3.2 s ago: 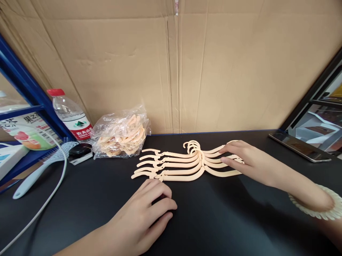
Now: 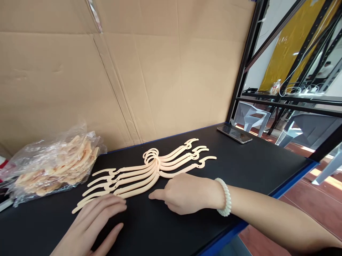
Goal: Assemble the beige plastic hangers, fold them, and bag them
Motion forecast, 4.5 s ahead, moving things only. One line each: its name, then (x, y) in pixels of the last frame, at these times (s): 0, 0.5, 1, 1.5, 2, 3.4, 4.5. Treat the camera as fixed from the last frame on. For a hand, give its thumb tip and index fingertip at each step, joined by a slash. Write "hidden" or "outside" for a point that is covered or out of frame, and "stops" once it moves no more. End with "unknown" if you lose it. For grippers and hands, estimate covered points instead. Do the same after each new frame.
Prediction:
beige folding plastic hanger: (159, 174) (159, 174) (159, 180) (159, 168) (157, 160) (152, 161) (154, 161)
beige folding plastic hanger: (158, 169) (157, 170) (158, 174) (158, 163) (156, 156) (149, 158) (149, 158)
beige folding plastic hanger: (157, 165) (156, 166) (156, 170) (155, 160) (153, 154) (130, 161) (130, 161)
beige folding plastic hanger: (156, 162) (155, 163) (154, 166) (153, 157) (150, 152) (119, 157) (119, 157)
beige folding plastic hanger: (155, 159) (154, 160) (152, 162) (151, 155) (149, 149) (120, 155) (120, 155)
left hand: (119, 223)/(125, 202) (140, 198)/(138, 170) (150, 195)/(143, 172) (151, 178)/(145, 161) unknown
right hand: (168, 200)/(152, 198) (163, 166)/(164, 164) (154, 181)/(159, 160) (155, 166)/(160, 152) (153, 160)/(158, 147) (190, 155)/(186, 154) (184, 155)/(182, 155)

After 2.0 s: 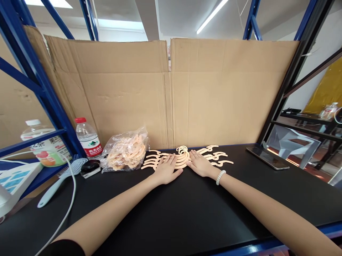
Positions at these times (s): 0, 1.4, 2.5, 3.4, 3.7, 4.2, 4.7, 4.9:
beige folding plastic hanger: (187, 164) (188, 163) (188, 163) (183, 161) (183, 157) (182, 156) (182, 158) (183, 162)
right hand: (186, 162)/(189, 153) (220, 166)/(215, 164) (213, 165)/(210, 164) (210, 160)/(209, 162) (209, 159)/(209, 160) (209, 159)/(208, 160) (209, 158)/(208, 159) (210, 156)/(208, 156)

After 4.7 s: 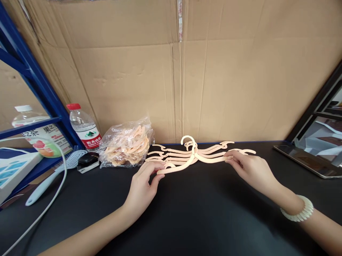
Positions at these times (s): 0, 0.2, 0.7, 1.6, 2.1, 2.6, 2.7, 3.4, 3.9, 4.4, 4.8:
beige folding plastic hanger: (193, 156) (195, 161) (195, 161) (193, 153) (192, 188) (195, 208) (194, 208) (199, 199) (200, 198) (200, 200) (197, 212)
left hand: (161, 171)/(164, 170) (161, 171)/(164, 168) (161, 170)/(163, 168) (162, 168)/(159, 165) (167, 170)/(162, 164) (183, 182)/(179, 175) (182, 180)/(178, 173) (188, 186)/(183, 179) (191, 192)/(186, 178) (192, 194)/(189, 180) (191, 187)/(192, 184)
right hand: (229, 158)/(226, 158) (231, 155)/(226, 154) (231, 154)/(226, 155) (228, 155)/(224, 146) (223, 163)/(218, 155) (202, 191)/(195, 184) (201, 192)/(194, 186) (201, 190)/(201, 184) (204, 186)/(203, 180) (202, 191)/(199, 182) (197, 200)/(193, 191)

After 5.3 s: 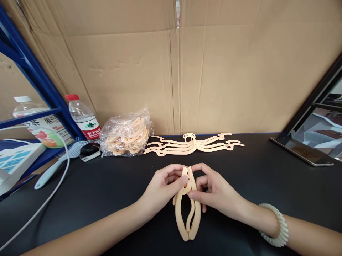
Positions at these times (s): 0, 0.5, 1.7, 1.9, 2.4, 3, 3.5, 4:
beige folding plastic hanger: (188, 204) (187, 205) (174, 192) (169, 184) (165, 181) (167, 178) stops
left hand: (191, 177)/(190, 172) (190, 178)/(188, 173) (180, 169)/(176, 164) (173, 165)/(170, 162) (170, 162)/(170, 159) (157, 164)/(159, 161) (157, 167)/(159, 167) (157, 166)/(158, 165)
right hand: (187, 194)/(188, 176) (186, 194)/(187, 176) (185, 210)/(179, 174) (185, 215)/(178, 178) (185, 211)/(177, 179) (198, 186)/(189, 181) (200, 188)/(190, 181) (200, 189)/(190, 182)

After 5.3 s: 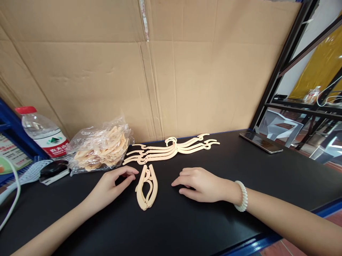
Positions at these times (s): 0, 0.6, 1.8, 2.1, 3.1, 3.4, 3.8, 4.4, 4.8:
beige folding plastic hanger: (177, 150) (177, 150) (177, 151) (177, 150) (177, 152) (178, 151) (175, 149) (176, 144) (176, 140)
left hand: (137, 177)/(138, 175) (137, 177)/(138, 175) (141, 161)/(144, 157) (143, 163)/(145, 161) (144, 164)/(144, 166) (143, 164)/(145, 165) (141, 164)/(144, 166) (134, 162)/(135, 160) (138, 162)/(135, 163)
right hand: (182, 192)/(173, 189) (182, 190)/(174, 188) (197, 149)/(191, 147) (198, 151)/(194, 151) (202, 150)/(198, 151) (202, 149)/(199, 153) (202, 147)/(200, 152) (203, 145)/(201, 149) (203, 142)/(202, 146)

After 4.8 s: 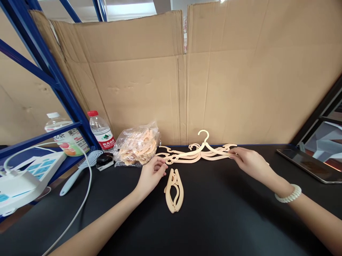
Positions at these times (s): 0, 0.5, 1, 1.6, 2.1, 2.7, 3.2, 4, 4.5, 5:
beige folding plastic hanger: (203, 147) (200, 145) (194, 150) (195, 156) (194, 154) (199, 191) (201, 194) (202, 195) (194, 196) (194, 198)
left hand: (168, 164)/(165, 164) (171, 163)/(164, 147) (171, 169)/(175, 158) (168, 163)/(170, 157) (167, 159)/(166, 154) (185, 174)/(182, 165) (192, 182)/(189, 176) (189, 178)/(186, 170) (188, 194)/(193, 181) (188, 196)/(196, 185)
right hand: (232, 154)/(230, 157) (234, 154)/(229, 155) (229, 160)/(222, 158) (232, 158)/(220, 155) (228, 158)/(227, 150) (209, 169)/(204, 165) (198, 184)/(196, 189) (198, 183)/(210, 193) (202, 182)/(207, 193) unknown

